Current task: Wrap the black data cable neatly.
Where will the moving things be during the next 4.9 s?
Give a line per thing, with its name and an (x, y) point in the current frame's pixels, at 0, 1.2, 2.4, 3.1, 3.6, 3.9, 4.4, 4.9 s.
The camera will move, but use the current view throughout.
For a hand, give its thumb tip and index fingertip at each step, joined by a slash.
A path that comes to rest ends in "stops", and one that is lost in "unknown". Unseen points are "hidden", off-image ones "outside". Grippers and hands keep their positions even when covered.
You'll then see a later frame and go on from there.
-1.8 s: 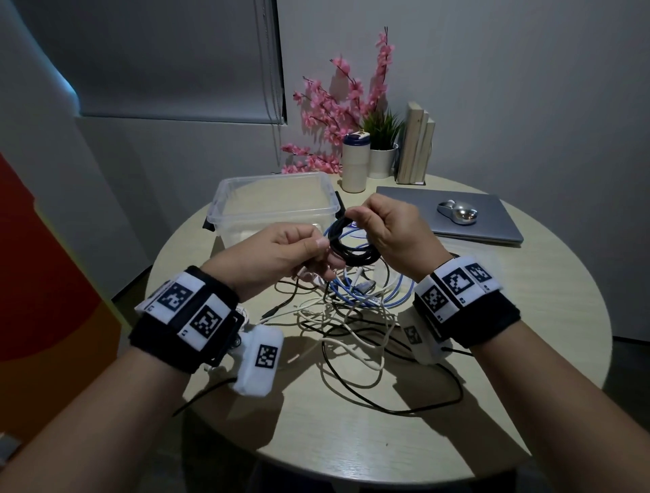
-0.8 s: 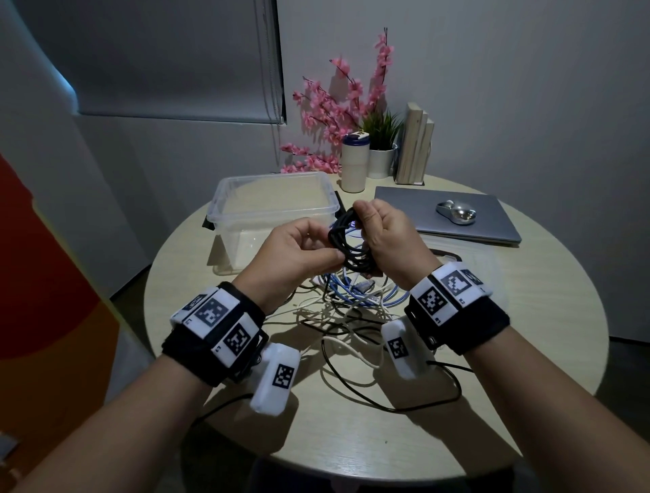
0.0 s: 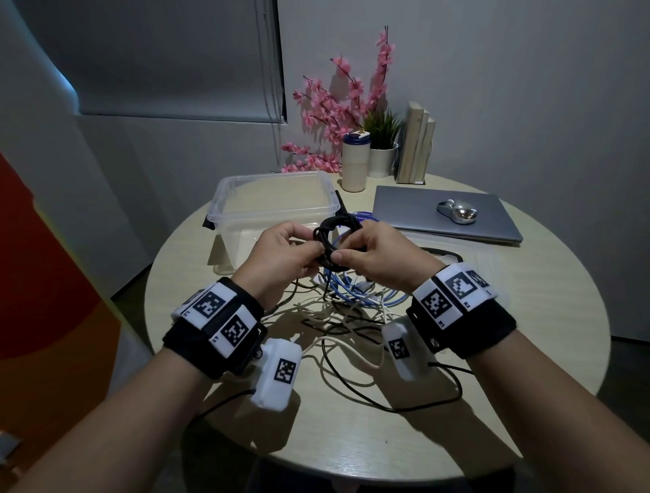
coiled black data cable: (336, 240) (342, 226) (332, 226) (331, 232) (333, 232) (346, 246) (330, 252) (326, 279)
left hand: (325, 246)/(319, 240) (334, 235)/(335, 228) (329, 229)/(329, 222) (316, 240)/(334, 235) (323, 236)/(340, 219) (343, 253)/(348, 245) (317, 222)/(329, 235) (327, 231)/(332, 262)
right hand: (329, 254)/(335, 266) (338, 245)/(332, 258) (339, 241)/(343, 244) (333, 256)/(336, 255) (349, 246)/(358, 228) (372, 244)/(371, 218) (344, 254)/(343, 231) (352, 258)/(336, 244)

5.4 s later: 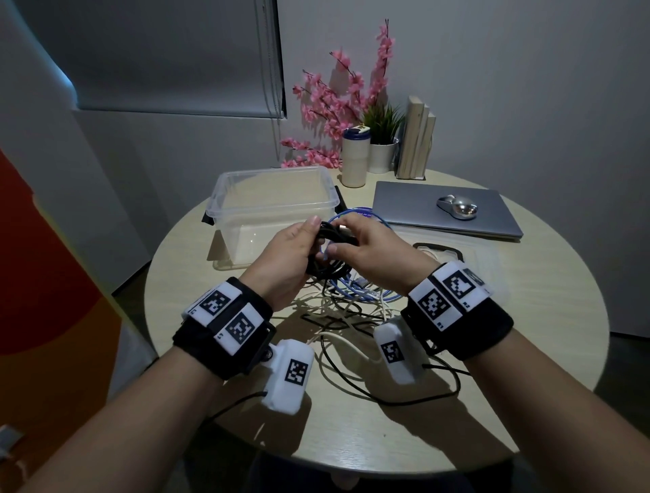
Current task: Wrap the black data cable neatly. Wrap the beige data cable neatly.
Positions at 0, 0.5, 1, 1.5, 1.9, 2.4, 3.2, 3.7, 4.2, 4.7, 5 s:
coiled black data cable: (329, 251) (292, 263) (230, 273) (234, 285) (240, 280) stops
beige data cable: (341, 319) (341, 319) (299, 317) (306, 306) (287, 219) (318, 186) (348, 209) (361, 221) (381, 248) (359, 199) (368, 192)
left hand: (317, 217)/(339, 231) (282, 248)/(279, 249) (216, 274)/(221, 271) (245, 254)/(241, 267) (257, 200)/(266, 221) (264, 200)/(278, 215) (334, 219)/(338, 223) (342, 235)/(348, 238) (351, 299)/(351, 300) (345, 198)/(347, 203) (343, 226)/(348, 229)
right hand: (326, 247)/(324, 236) (305, 245)/(310, 228) (301, 296)/(299, 295) (306, 274)/(298, 273) (320, 241)/(319, 249) (369, 186)/(361, 198) (380, 224)/(375, 237) (373, 184)/(384, 217) (385, 183)/(375, 195) (367, 214)/(369, 242) (385, 195)/(396, 226)

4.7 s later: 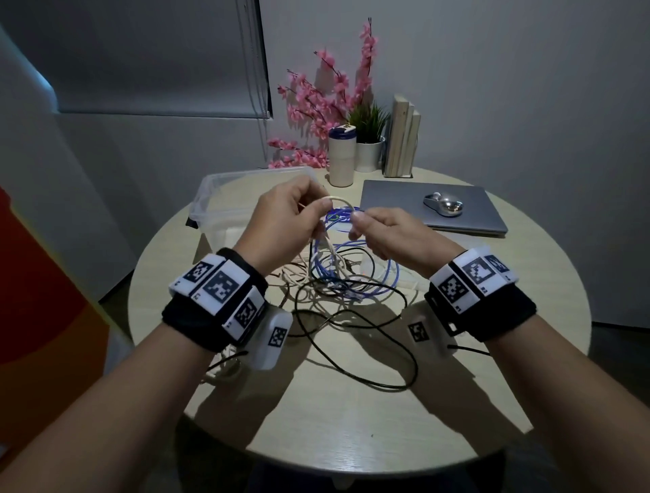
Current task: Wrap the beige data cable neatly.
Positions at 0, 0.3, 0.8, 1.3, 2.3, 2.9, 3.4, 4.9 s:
beige data cable: (338, 200) (347, 193) (383, 216) (360, 229) (394, 185) (380, 206) (384, 179) (401, 173)
tangle of blue, black and white cables: (350, 274) (350, 274) (350, 274) (360, 281) (341, 254) (370, 270) (365, 260) (350, 267)
left hand: (327, 199)/(328, 204) (327, 227)/(332, 230) (349, 279)/(354, 281) (344, 248)/(352, 250) (272, 245)/(277, 246) (354, 284)/(348, 286) (361, 281)/(342, 284) (336, 259)/(314, 273)
right hand: (349, 214)/(353, 243) (366, 195)/(378, 226) (400, 147)/(385, 165) (355, 232)/(373, 243) (441, 151)/(434, 168) (419, 159)/(411, 171) (400, 157)/(389, 165) (443, 135)/(434, 141)

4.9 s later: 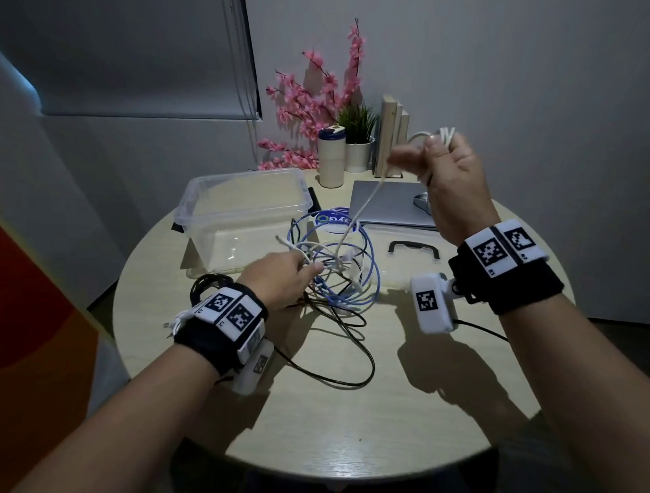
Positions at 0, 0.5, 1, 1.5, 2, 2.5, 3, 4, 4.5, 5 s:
beige data cable: (386, 175) (361, 194) (346, 245) (347, 228) (344, 230) (347, 227) (358, 220) (356, 215) (342, 220) (342, 222)
tangle of blue, black and white cables: (339, 269) (342, 270) (339, 273) (340, 272) (339, 272) (342, 275) (348, 283) (341, 274) (340, 283) (337, 285)
left hand: (323, 262)/(303, 276) (313, 289)/(328, 282) (320, 230)/(323, 238) (310, 220)/(313, 216) (331, 237)/(328, 219) (323, 230)/(319, 232) (328, 276)/(322, 277) (288, 230)/(303, 227) (315, 252)/(320, 203) (316, 247)/(324, 204)
right hand: (427, 136)/(418, 142) (389, 179)/(387, 194) (338, 254)/(348, 257) (341, 225)/(347, 238) (329, 234)/(329, 230) (336, 228)/(337, 234) (345, 209)/(347, 224) (353, 211)/(345, 201) (326, 252)/(334, 242) (328, 245)/(339, 249)

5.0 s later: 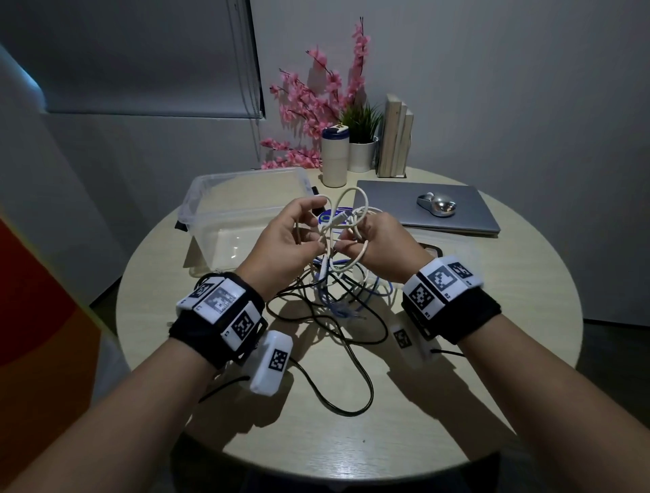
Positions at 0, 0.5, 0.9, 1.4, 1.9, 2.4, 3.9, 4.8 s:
beige data cable: (346, 222) (348, 216) (345, 218) (357, 223) (354, 236) (349, 229) (352, 217) (371, 208)
tangle of blue, black and white cables: (341, 285) (339, 282) (340, 284) (337, 282) (344, 292) (344, 286) (340, 276) (356, 279)
left hand: (320, 246)/(329, 204) (301, 238)/(313, 230) (317, 229)/(315, 233) (284, 243)/(290, 234) (319, 242)/(326, 244) (328, 243)/(333, 208) (283, 228)/(281, 245) (346, 277)/(355, 288)
right hand: (333, 244)/(344, 249) (355, 223)/(356, 232) (357, 230)/(367, 238) (369, 205)/(377, 221) (337, 230)/(349, 247) (343, 255)/(351, 258) (360, 218)/(392, 229) (365, 176)/(354, 192)

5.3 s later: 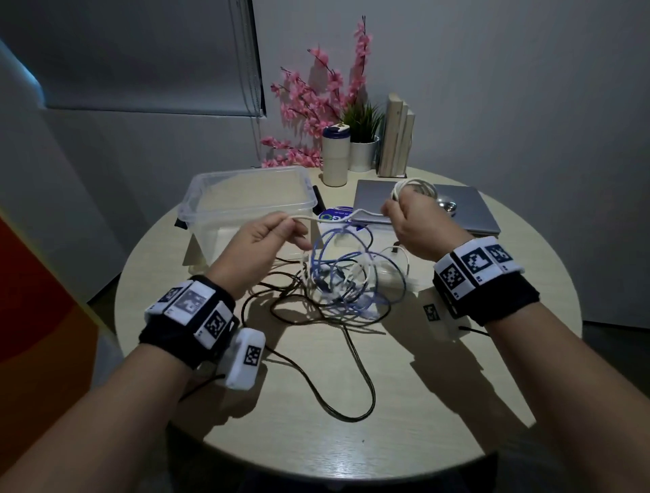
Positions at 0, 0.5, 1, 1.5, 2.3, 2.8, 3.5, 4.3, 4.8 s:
beige data cable: (381, 208) (346, 227) (362, 216) (347, 229) (336, 248) (323, 272) (307, 265) (321, 249) (304, 252)
left hand: (291, 219)/(307, 231) (281, 208)/(286, 218) (334, 254)/(343, 244) (341, 215)/(340, 238) (310, 231)/(316, 243) (275, 270)/(280, 277) (294, 256)/(304, 256) (324, 276)/(304, 281) (317, 277)/(308, 270)
right hand: (388, 198)/(386, 209) (342, 239)/(372, 258) (371, 171)/(383, 207) (353, 185)/(349, 215) (348, 231)/(339, 240) (333, 248)/(325, 263) (318, 245)/(308, 255) (332, 225)/(324, 230) (315, 236)/(307, 242)

